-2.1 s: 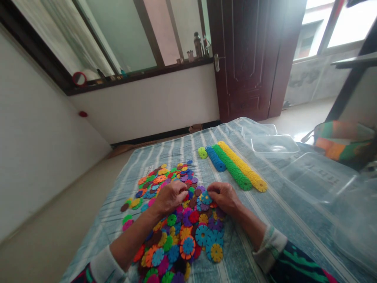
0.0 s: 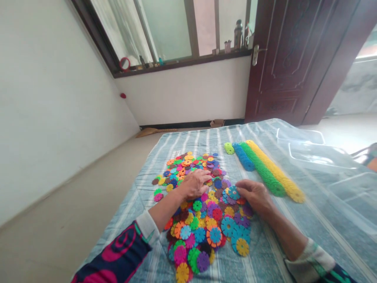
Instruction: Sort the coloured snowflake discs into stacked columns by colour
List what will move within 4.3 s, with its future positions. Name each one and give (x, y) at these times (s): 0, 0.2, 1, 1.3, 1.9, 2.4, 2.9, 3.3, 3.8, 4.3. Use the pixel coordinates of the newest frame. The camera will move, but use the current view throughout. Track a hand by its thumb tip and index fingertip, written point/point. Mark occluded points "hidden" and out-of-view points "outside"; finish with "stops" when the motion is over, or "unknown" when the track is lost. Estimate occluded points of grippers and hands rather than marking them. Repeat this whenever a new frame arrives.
light blue snowflake disc: (234, 193) (234, 193) (233, 192) (233, 192) (235, 191) (240, 185) (241, 183) (241, 184) (239, 184) (240, 186)
left hand: (207, 188)/(212, 182) (199, 174)/(199, 175) (184, 194)/(185, 193) (198, 206)/(201, 201) (215, 211)/(222, 204) (221, 213)/(227, 206) (223, 208)/(227, 202) (215, 196)/(216, 197) (212, 212)/(214, 207) (216, 252)/(221, 240)
right hand: (237, 189)/(234, 190) (238, 189)/(234, 190) (237, 189)/(234, 190) (237, 189)/(235, 190) (238, 188)/(236, 188) (242, 182)/(242, 181) (243, 180)/(244, 179) (243, 180)/(244, 179) (242, 181)/(243, 180) (242, 183)/(243, 182)

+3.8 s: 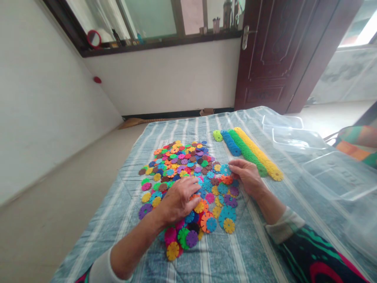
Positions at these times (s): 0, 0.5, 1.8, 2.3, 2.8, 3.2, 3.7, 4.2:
left hand: (199, 198)/(201, 192) (203, 232)/(207, 221) (174, 202)/(181, 201) (167, 206)/(179, 198) unknown

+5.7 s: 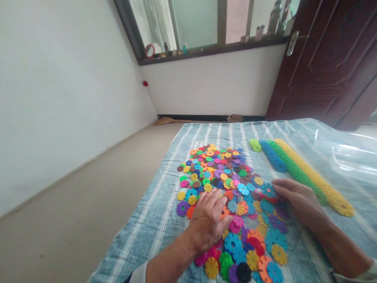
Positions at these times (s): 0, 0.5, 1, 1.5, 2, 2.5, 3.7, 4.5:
light blue snowflake disc: (268, 190) (266, 191) (265, 191) (264, 190) (264, 190) (264, 189) (262, 188) (262, 185)
pile of mixed-colour snowflake discs: (229, 207) (228, 204) (227, 197) (227, 193) (227, 191) (227, 193) hidden (228, 183)
left hand: (233, 221)/(228, 201) (227, 200)/(219, 186) (221, 161)/(212, 157) (236, 187)/(230, 175) (223, 171)/(215, 166) (228, 156)/(220, 154) unknown
right hand: (273, 187)/(271, 186) (271, 187)/(269, 187) (268, 185)/(267, 188) (267, 186)/(265, 189) (267, 185)/(266, 189) (267, 185)/(265, 187) (265, 183)/(262, 186) (265, 181)/(263, 183)

